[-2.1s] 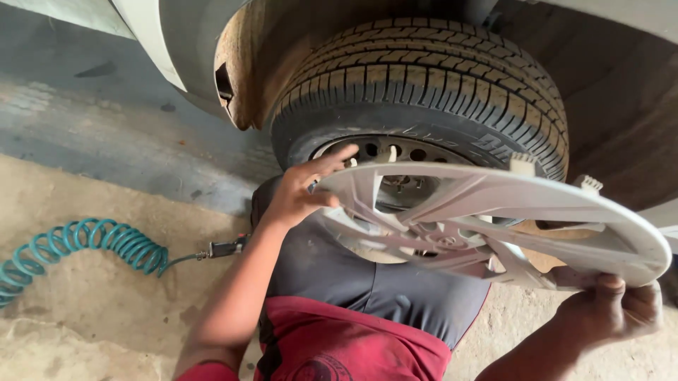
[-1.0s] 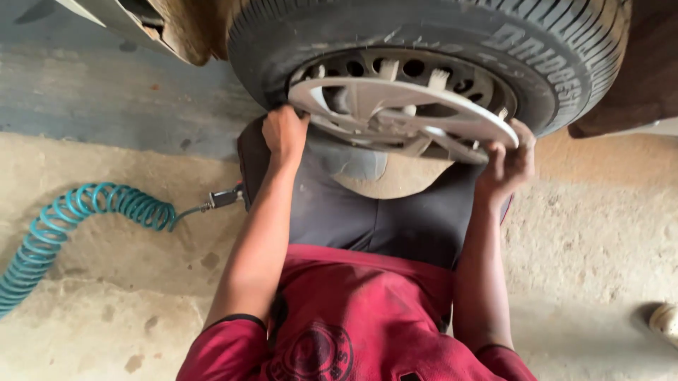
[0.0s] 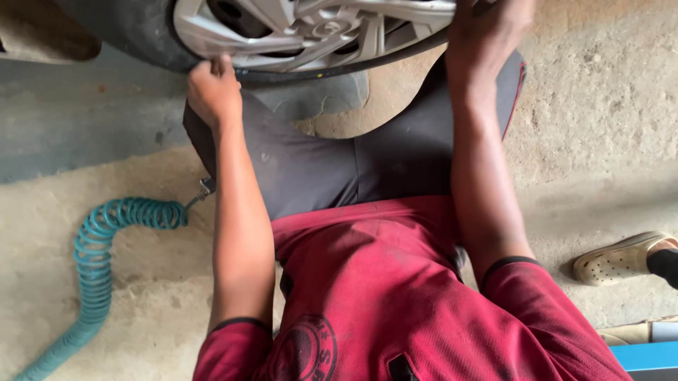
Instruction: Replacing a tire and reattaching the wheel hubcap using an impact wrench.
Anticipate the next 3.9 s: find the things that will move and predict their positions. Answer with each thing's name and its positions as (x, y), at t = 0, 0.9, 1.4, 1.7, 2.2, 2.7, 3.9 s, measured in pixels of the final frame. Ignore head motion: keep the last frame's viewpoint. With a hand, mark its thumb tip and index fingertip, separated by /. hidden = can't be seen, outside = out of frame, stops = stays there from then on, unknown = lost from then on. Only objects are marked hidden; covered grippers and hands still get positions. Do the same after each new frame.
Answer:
silver plastic hubcap: (318, 29) (294, 15) stops
handful of chrome lug nuts: hidden (573, 199) (560, 210) (560, 208) (636, 193) (545, 150) (312, 46)
left hand: (230, 55)/(226, 69) (323, 77)/(296, 69) (289, 80)/(285, 74) unknown
right hand: outside (553, 198)/(582, 223) (555, 208)/(560, 213) (556, 206)/(559, 211) (674, 196)/(674, 176) (570, 136)/(560, 124) (303, 38)/(306, 37)

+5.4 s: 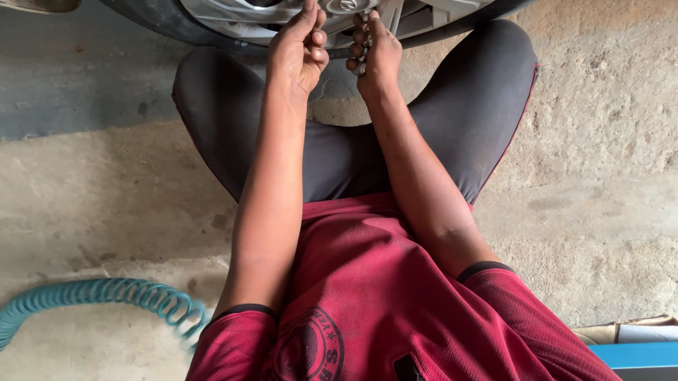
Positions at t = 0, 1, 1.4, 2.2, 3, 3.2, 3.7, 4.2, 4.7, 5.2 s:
handful of chrome lug nuts: (363, 44) (372, 49) (372, 44) (372, 44) (388, 49) (391, 31) (391, 20) (390, 22) (388, 27) (384, 29)
left hand: outside/(317, 8) (313, 7)/(323, 15) (308, 9)/(328, 9) (313, 13)/(327, 7) (341, 73)/(349, 64) (339, 63)/(351, 66) (337, 50)/(351, 48) (332, 35)/(343, 39) (337, 36)/(334, 36) (335, 38)/(324, 34)
right hand: (376, 12)/(357, 18) (388, 17)/(367, 29) (385, 14)/(363, 25) (389, 21)/(369, 32) (400, 25)/(391, 22) (389, 21)/(384, 21) (389, 15)/(384, 19) (394, 8)/(385, 20) (401, 6)/(381, 27) (400, 8)/(382, 26)

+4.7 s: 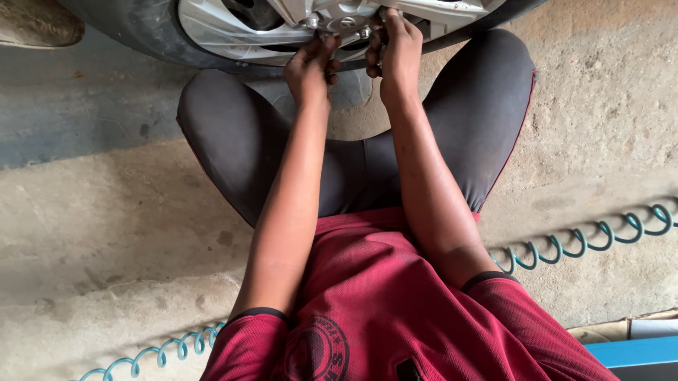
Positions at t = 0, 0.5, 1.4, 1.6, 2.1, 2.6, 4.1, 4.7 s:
handful of chrome lug nuts: (381, 30) (377, 31) (333, 30) (333, 29) (337, 29) outside (351, 13) outside
left hand: (330, 39)/(327, 39) (328, 41)/(316, 37) (325, 32)/(317, 38) (332, 32)/(318, 41) (342, 39)/(317, 39) outside (297, 21)/(319, 24) (302, 21)/(315, 22)
right hand: (394, 7)/(374, 29) (393, 9)/(375, 28) (329, 28)/(327, 39) (340, 27)/(329, 39) (347, 28)/(337, 35) (344, 3)/(326, 8) (361, 12)/(348, 26) outside/(371, 14)

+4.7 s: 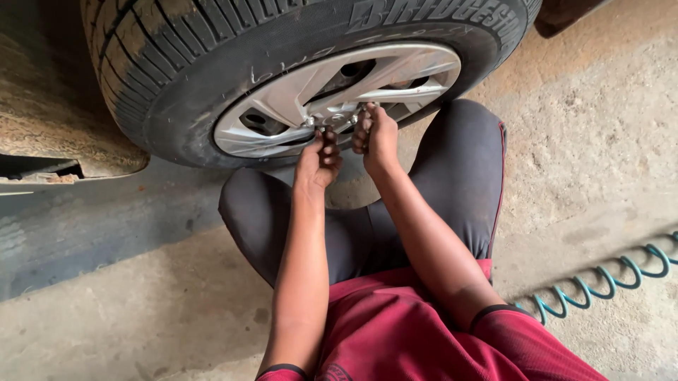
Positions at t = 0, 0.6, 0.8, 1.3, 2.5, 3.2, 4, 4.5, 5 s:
handful of chrome lug nuts: (362, 114) (361, 114) (367, 147) (358, 121) (343, 118) (346, 116) (339, 120) (325, 121) (313, 114)
left hand: (320, 131)/(329, 130) (319, 129)/(327, 131) (321, 130)/(326, 131) (326, 147)/(333, 150) (339, 141)/(346, 144) (334, 143)/(340, 139) (311, 118)/(323, 118) (283, 138)/(299, 134) (278, 127)/(276, 131)
right hand: (373, 104)/(369, 125) (374, 106)/(365, 124) (371, 144)/(363, 134) (360, 122)/(354, 111) (351, 111)/(350, 117) (356, 113)/(345, 128) (355, 112)/(338, 121) (338, 107)/(326, 118) (329, 101)/(318, 114)

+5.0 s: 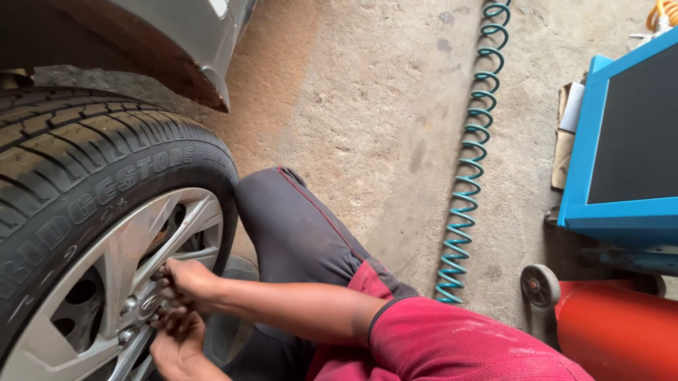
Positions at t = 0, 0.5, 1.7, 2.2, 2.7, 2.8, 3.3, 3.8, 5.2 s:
handful of chrome lug nuts: (159, 288) (153, 287) (169, 300) stops
teal coiled air hose: (474, 153) (474, 153) (474, 153) (465, 200) (417, 194) (407, 186) (405, 165) (423, 170) (274, 308)
left hand: (157, 315)/(155, 320) (120, 329)/(139, 314) (166, 363)/(158, 353) unknown
right hand: (164, 268)/(163, 284) (169, 272)/(183, 289) (250, 224)/(245, 224) (467, 185)/(489, 172) (417, 299)/(415, 279) (423, 320)/(412, 299) (424, 152)/(426, 141) (418, 143)/(420, 143) (444, 202)/(451, 205)

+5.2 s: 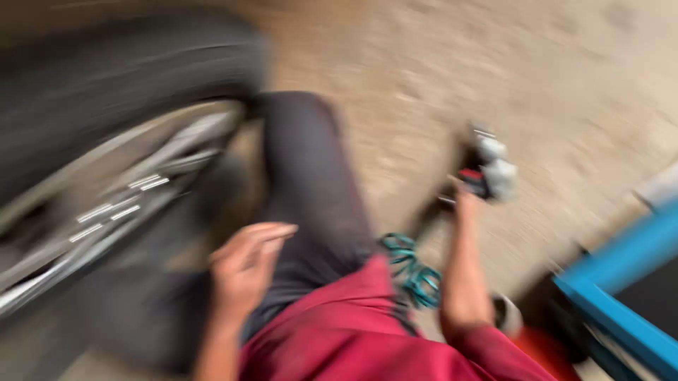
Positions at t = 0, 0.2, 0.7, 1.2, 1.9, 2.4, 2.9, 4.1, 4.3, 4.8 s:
pneumatic impact wrench: (487, 169) (510, 181) (301, 260) (178, 213) (181, 218) (174, 229) (164, 269) (139, 261) (179, 264) (200, 233)
left hand: (277, 237)/(287, 229) (263, 247)/(269, 241) (186, 209)/(223, 211) (176, 204)/(176, 187) (177, 207)/(178, 188) (170, 210)/(169, 193) (96, 236)/(111, 213) (38, 239)/(68, 229) (93, 227)/(120, 219) (126, 186)/(156, 178)
right hand: (459, 180)/(464, 183) (482, 199)/(480, 202) (308, 281)/(301, 259) (177, 266)/(181, 237) (164, 251)/(181, 235) (155, 279)/(163, 238) (189, 275)/(162, 253) (183, 236)/(155, 225) (199, 246)/(181, 239) (214, 217)/(205, 208)

